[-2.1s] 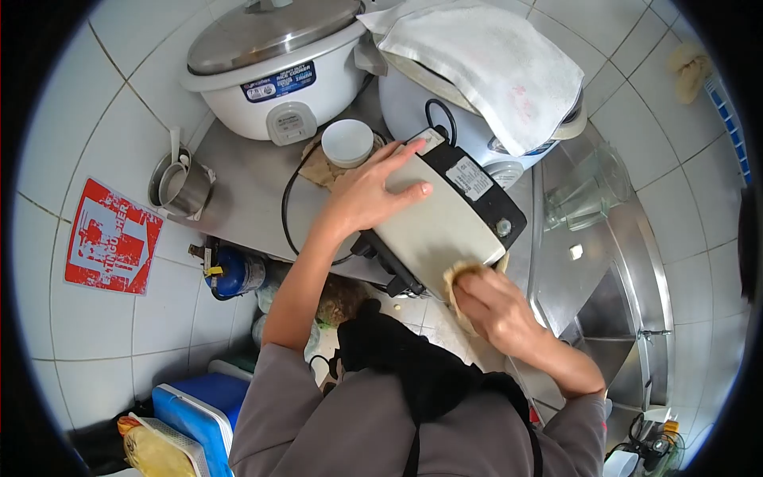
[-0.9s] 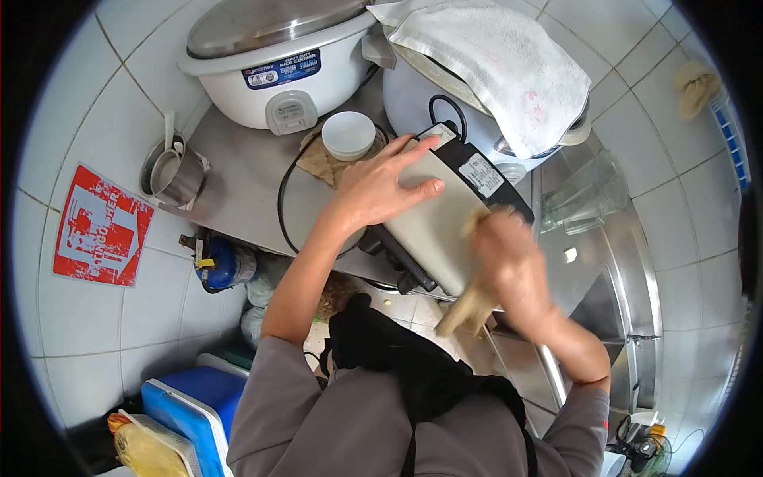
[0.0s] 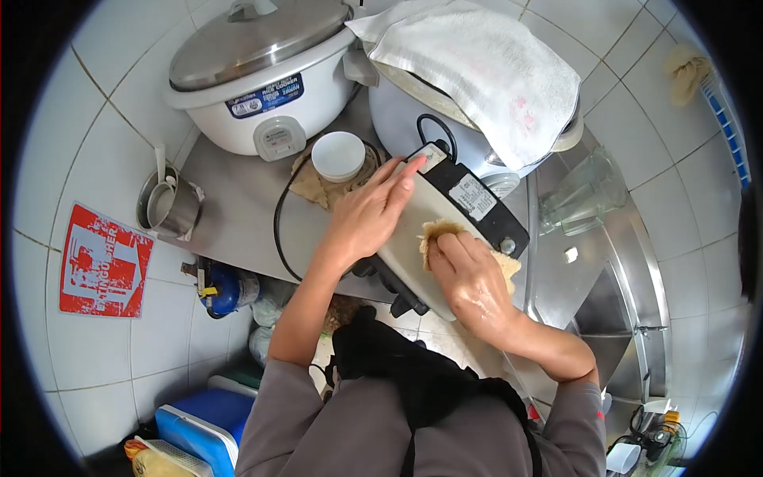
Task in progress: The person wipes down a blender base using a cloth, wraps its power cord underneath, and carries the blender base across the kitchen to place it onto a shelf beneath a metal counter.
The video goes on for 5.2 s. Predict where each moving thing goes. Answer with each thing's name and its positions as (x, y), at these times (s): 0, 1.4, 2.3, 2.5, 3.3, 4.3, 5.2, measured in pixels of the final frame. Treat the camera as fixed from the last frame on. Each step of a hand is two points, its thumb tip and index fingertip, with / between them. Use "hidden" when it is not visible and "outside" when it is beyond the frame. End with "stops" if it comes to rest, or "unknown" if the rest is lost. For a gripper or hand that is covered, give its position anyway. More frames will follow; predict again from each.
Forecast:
beige and black blender base with cord: (441, 229) (416, 246) (448, 258) (447, 270) (473, 268) stops
tan wiping cloth: (455, 243) (501, 215) (507, 258) (519, 267) (542, 254) (528, 263) (531, 274)
left hand: (414, 185)/(415, 156) (348, 188)/(360, 185) (391, 213)/(379, 205) (356, 237)/(356, 229) (403, 227)/(403, 225) (398, 235)/(373, 210) (376, 228)/(383, 208)
right hand: (447, 275)/(446, 262) (519, 230)/(503, 220) (526, 255)/(512, 250) (537, 262)/(525, 257) (555, 244)/(545, 243) (542, 265)/(542, 266) (524, 297)/(526, 279)

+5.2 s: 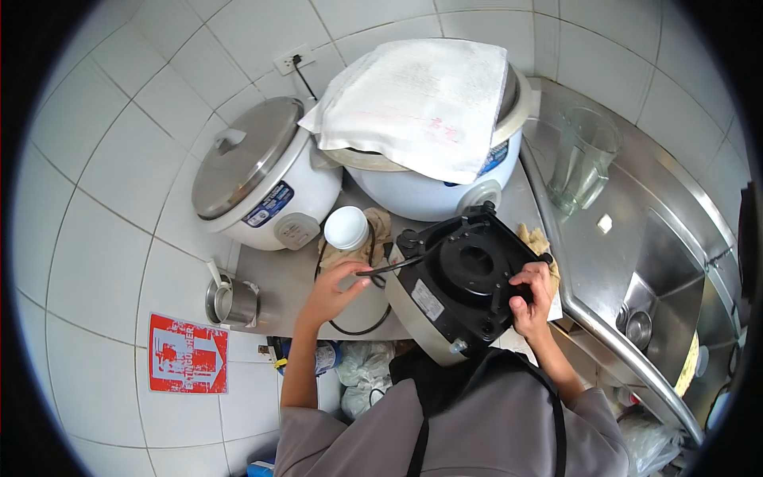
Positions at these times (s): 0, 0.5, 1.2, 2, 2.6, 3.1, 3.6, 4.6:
beige and black blender base with cord: (460, 284) (462, 282) (460, 279) (481, 279) (487, 286) (489, 287) (490, 286) (490, 293)
left hand: (365, 281)/(366, 264) (322, 257)/(316, 256) (287, 295)/(281, 276) (399, 352)/(406, 323) (388, 256)/(422, 245) (407, 256)/(421, 243) (432, 243)/(426, 252) (436, 241)/(426, 248)
right hand: (506, 301)/(515, 280) (508, 298)/(515, 283) (510, 292)/(520, 281) (439, 370)/(449, 352) (693, 324)/(685, 328) (533, 349)/(548, 327) (496, 365)/(522, 355) (422, 358)/(428, 341)

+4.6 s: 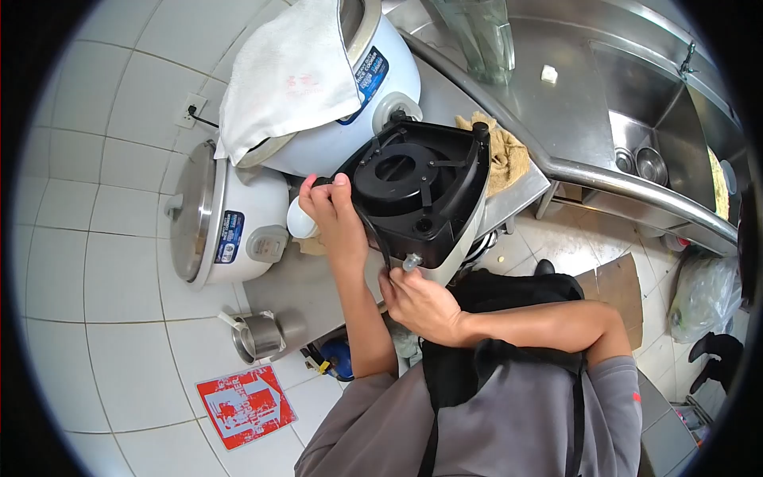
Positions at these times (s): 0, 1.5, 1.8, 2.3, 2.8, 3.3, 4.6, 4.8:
beige and black blender base with cord: (409, 194) (387, 175) (390, 172) (378, 170) (382, 164) (394, 161) (403, 189) (407, 190)
left hand: (336, 178)/(341, 190) (356, 202)/(335, 174) (359, 203)/(336, 174) (357, 202)/(332, 171) (352, 202)/(334, 165) (350, 153)/(336, 152) (368, 150)/(368, 144) (364, 148)/(371, 142)
right hand: (404, 298)/(399, 278) (488, 166)/(482, 160) (459, 157)/(451, 145) (460, 164)/(441, 148) (462, 148)/(448, 140) (513, 125)/(506, 123) (389, 127)/(378, 128) (398, 118)/(393, 118)

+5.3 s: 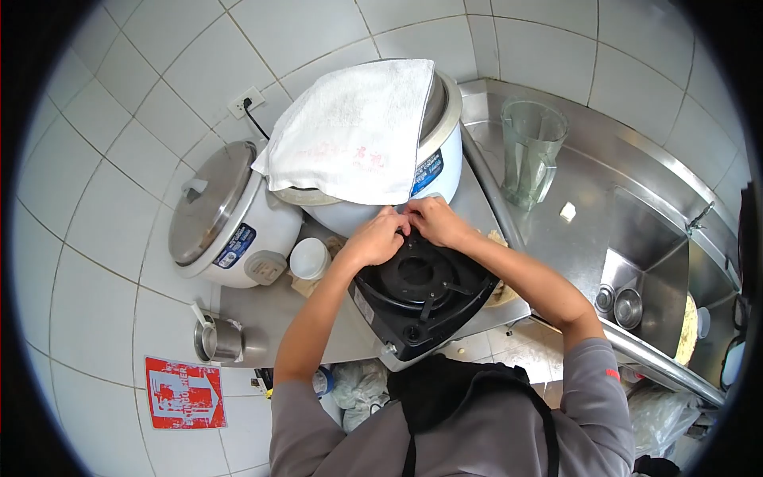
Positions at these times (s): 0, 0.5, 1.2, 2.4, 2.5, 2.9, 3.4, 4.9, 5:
left hand: (396, 237)/(403, 233) (377, 235)/(377, 229) (378, 245)/(380, 232) (365, 237)/(381, 237) (364, 238)/(381, 238) (366, 237)/(382, 237) (366, 233)/(381, 235) (365, 239)/(379, 233) (364, 240)/(378, 233)
right hand: (410, 216)/(409, 217) (414, 220)/(415, 216) (426, 213)/(433, 217) (371, 290)/(382, 282) (386, 295)/(387, 283) (426, 334)/(405, 317) (450, 347)/(435, 337) (463, 295)/(460, 280) (462, 291)/(459, 276)

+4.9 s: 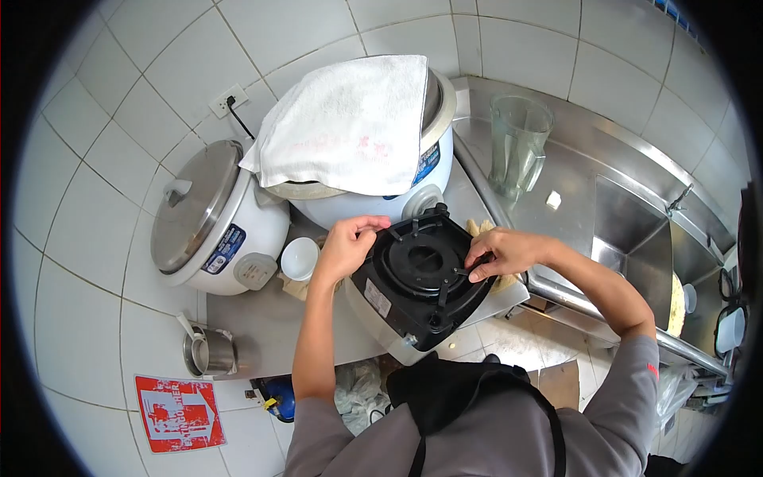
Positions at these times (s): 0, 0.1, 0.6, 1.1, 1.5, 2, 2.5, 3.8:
left hand: (371, 231)/(384, 225) (370, 232)/(383, 224) (369, 233)/(382, 222) (365, 240)/(381, 222) (373, 242)/(388, 220) (385, 238)/(400, 216) (383, 237)/(388, 228) (393, 236)/(394, 232)
right hand: (475, 280)/(468, 266) (473, 275)/(467, 262) (482, 272)/(480, 264) (484, 260)/(490, 253) (537, 304)/(531, 312) (446, 208)/(449, 197) (414, 221)/(424, 211) (380, 225)/(375, 226)

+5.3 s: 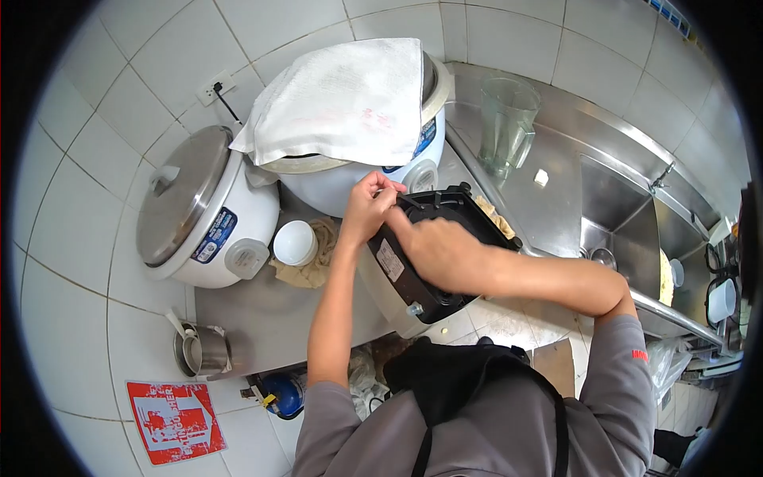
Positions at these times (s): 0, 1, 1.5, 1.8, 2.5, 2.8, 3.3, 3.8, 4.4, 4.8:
left hand: (392, 188)/(392, 191) (390, 193)/(406, 193) (396, 189)/(400, 207) (395, 188)/(398, 206) (402, 195)/(397, 202) (406, 218)/(397, 201) (391, 222)/(394, 192) (404, 246)/(394, 213) (417, 286)/(398, 249) (420, 288)/(397, 256)
right hand: (417, 242)/(403, 215) (482, 303)/(459, 281) (468, 306)/(439, 280) (468, 302)/(444, 279) (492, 282)/(487, 271) (498, 277)/(495, 271) (489, 248)/(500, 242) (520, 242)/(515, 240) (502, 202)/(506, 195) (441, 187)/(438, 175)

